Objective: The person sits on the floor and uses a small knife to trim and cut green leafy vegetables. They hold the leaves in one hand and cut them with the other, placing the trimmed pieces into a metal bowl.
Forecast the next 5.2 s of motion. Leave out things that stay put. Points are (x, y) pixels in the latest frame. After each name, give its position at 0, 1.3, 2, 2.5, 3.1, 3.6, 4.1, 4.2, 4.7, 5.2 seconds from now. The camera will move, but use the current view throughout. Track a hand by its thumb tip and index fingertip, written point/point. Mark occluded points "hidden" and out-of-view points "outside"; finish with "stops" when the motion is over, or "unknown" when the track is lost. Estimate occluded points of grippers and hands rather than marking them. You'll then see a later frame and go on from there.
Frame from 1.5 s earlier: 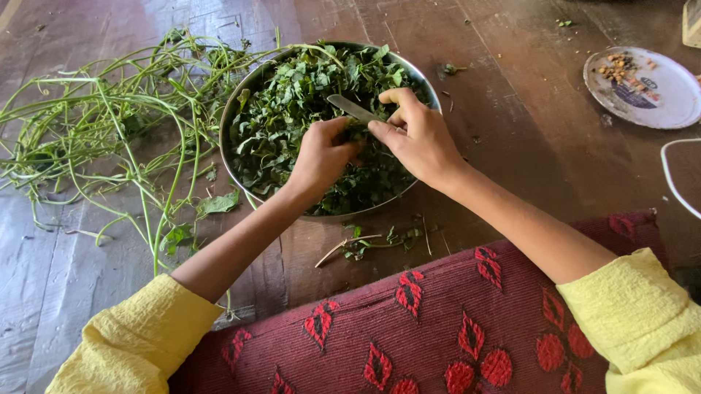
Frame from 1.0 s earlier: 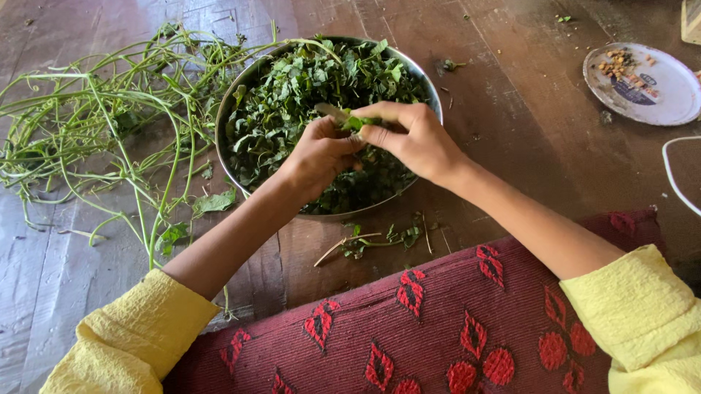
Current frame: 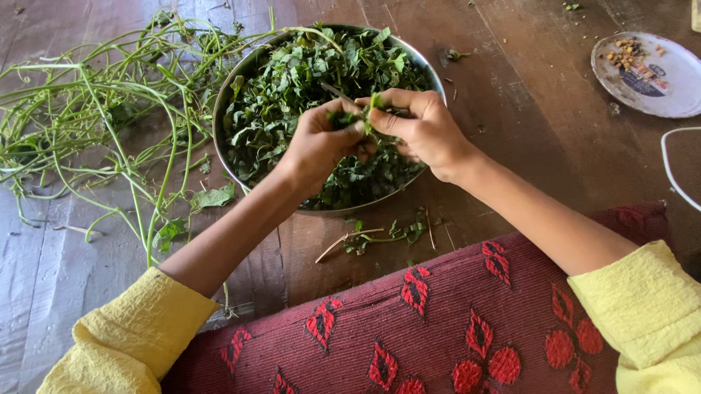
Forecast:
small knife: (350, 101) (354, 105) (368, 116) (372, 91) (381, 83) (355, 113) (370, 111) (363, 108) (354, 105) (355, 101)
bunch of green leaves: (353, 120) (359, 120) (365, 132) (356, 129) (351, 125) (364, 126) (369, 129) (367, 125) (359, 120) (359, 122)
left hand: (362, 127)/(366, 121) (367, 135)/(366, 121) (373, 150)/(371, 139) (365, 143)/(359, 136) (357, 135)/(358, 127) (361, 129)/(374, 122) (367, 140)/(377, 139) (366, 134)/(375, 134) (361, 123)/(370, 116) (355, 140)/(355, 123)
right hand: (375, 117)/(363, 112) (362, 136)/(369, 110) (381, 121)/(376, 124) (393, 102)/(386, 106) (377, 112)/(385, 92) (379, 126)/(370, 114) (393, 127)/(380, 116) (393, 119)/(383, 112) (362, 140)/(369, 107) (380, 119)/(369, 117)

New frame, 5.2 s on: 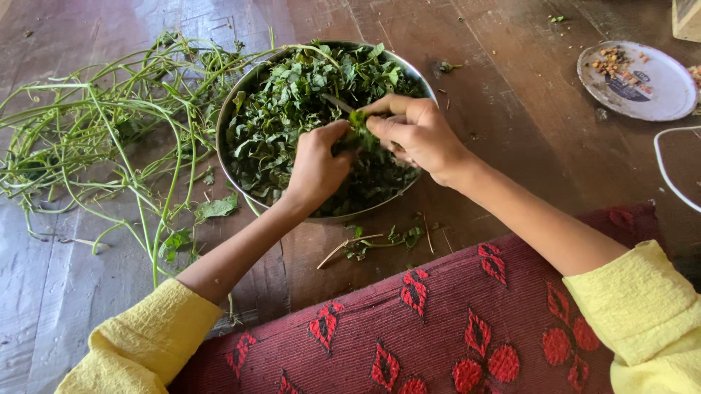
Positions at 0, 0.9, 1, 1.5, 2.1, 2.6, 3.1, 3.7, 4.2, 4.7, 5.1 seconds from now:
small knife: (350, 109) (353, 118) (352, 117) (356, 118) (348, 116) (389, 116) (370, 108) (351, 118) (353, 113) (339, 114) (340, 123)
bunch of green leaves: hidden hidden hidden hidden hidden hidden (341, 142) (349, 137) (338, 128) (346, 133) (342, 140)
left hand: (351, 147)/(351, 131) (358, 134)/(368, 125) (353, 130)/(360, 124) (357, 139)/(369, 129) (355, 131)/(363, 132) (364, 203)/(359, 158) (322, 155)/(336, 139) (342, 136)/(352, 122) (337, 129)/(343, 123) (347, 138)/(355, 133) (349, 142)/(360, 140)
right hand: (375, 126)/(364, 124) (369, 128)/(363, 112) (370, 129)/(364, 113) (370, 130)/(367, 113) (367, 132)/(360, 119) (382, 152)/(394, 111) (373, 139)/(380, 110) (361, 137)/(354, 111) (357, 137)/(354, 110) (347, 150)/(348, 110) (354, 140)/(351, 123)

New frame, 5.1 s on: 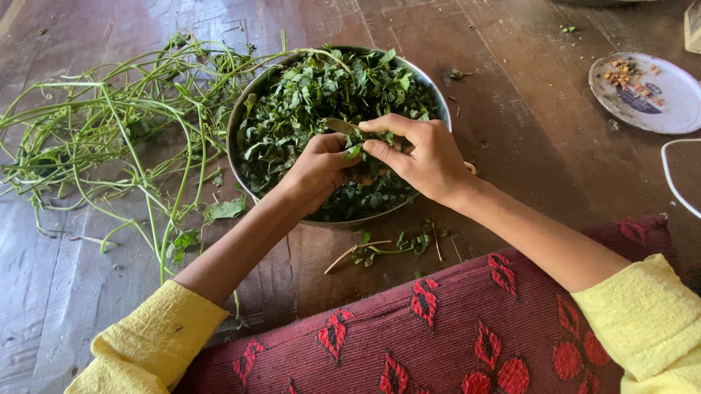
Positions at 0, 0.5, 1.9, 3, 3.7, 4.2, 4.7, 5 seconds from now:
small knife: (353, 129) (356, 131) (358, 122) (370, 108) (360, 120) (358, 127) (361, 116) (360, 120)
bunch of green leaves: (354, 146) (356, 146) (359, 135) (355, 129) (357, 135) stops
right hand: (367, 147)/(363, 130) (369, 149)/(367, 130) (382, 143)/(376, 128) (391, 122)/(379, 116) (367, 153)/(370, 120) (380, 137)/(372, 137) (371, 147)/(370, 116) (374, 138)/(370, 118)

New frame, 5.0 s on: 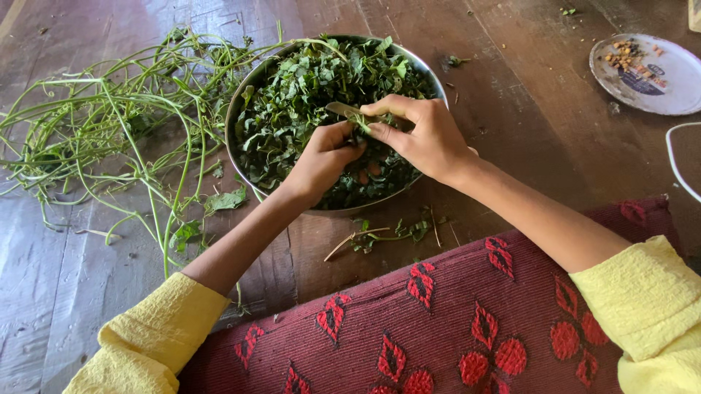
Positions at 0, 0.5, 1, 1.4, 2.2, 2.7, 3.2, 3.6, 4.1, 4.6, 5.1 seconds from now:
small knife: (354, 113) (357, 108) (367, 97) (367, 100) (366, 104) (358, 107) stops
left hand: (363, 146)/(375, 139) (342, 131)/(352, 127) (356, 134)/(363, 136) (358, 132)/(365, 134) (356, 132)/(364, 133) (358, 132)/(368, 132) (360, 132)/(367, 136) (357, 131)/(365, 131) (357, 132)/(365, 131) (356, 131)/(365, 132) (354, 127)/(366, 125)
right hand: (368, 130)/(364, 111) (364, 133)/(363, 105) (367, 127)/(373, 90) (366, 126)/(372, 91) (366, 128)/(371, 96) (365, 132)/(365, 103) (365, 132)/(366, 106) (366, 131)/(366, 103) (365, 131)/(366, 104) (366, 131)/(366, 105) (371, 125)/(368, 119)

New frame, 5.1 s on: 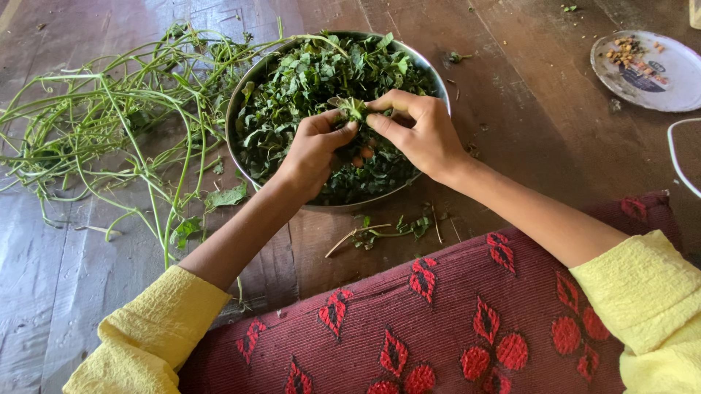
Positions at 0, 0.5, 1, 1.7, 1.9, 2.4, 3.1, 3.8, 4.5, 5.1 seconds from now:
small knife: (357, 106) (352, 108) (351, 111) (350, 118) (350, 117) (351, 117) (350, 117) (349, 118) (349, 117) (354, 106)
bunch of green leaves: (352, 116) (355, 121) (353, 122) (355, 125) (356, 125) (357, 126) (356, 125) (356, 127) (359, 128) (363, 135)
left hand: (354, 122)/(367, 121) (361, 131)/(371, 127) (357, 130)/(366, 128) (359, 133)/(368, 131) (360, 133)/(370, 134) (361, 131)/(369, 136) (360, 133)/(368, 135) (361, 136)/(368, 138) (360, 135)/(368, 140) (359, 134)/(376, 128)
right hand: (371, 121)/(369, 115) (360, 134)/(363, 104) (360, 136)/(360, 111) (364, 130)/(362, 122) (367, 130)/(364, 129) (370, 129)/(366, 127) (366, 131)/(362, 120) (366, 133)/(360, 121) (371, 129)/(360, 120) (377, 119)/(369, 111)

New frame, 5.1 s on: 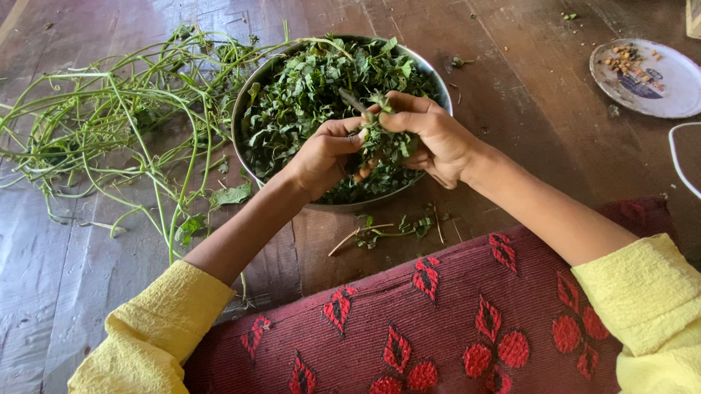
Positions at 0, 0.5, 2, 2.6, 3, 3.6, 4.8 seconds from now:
small knife: (360, 106) (361, 113) (359, 115) (355, 116) (356, 114) (370, 94) (354, 125)
bunch of green leaves: (368, 136) (362, 128) (359, 129) (364, 126) (369, 134) (359, 121) (361, 138)
left hand: (364, 134)/(381, 129) (360, 125)/(368, 128) (376, 140)/(375, 134) (369, 132)/(377, 139) (365, 141)/(376, 144) (365, 129)/(367, 124) (373, 136)/(379, 134)
right hand: (383, 119)/(374, 111) (381, 123)/(372, 120) (375, 127)/(368, 117) (370, 126)/(362, 122) (382, 121)/(373, 119) (375, 121)/(381, 84) (379, 123)/(370, 93)

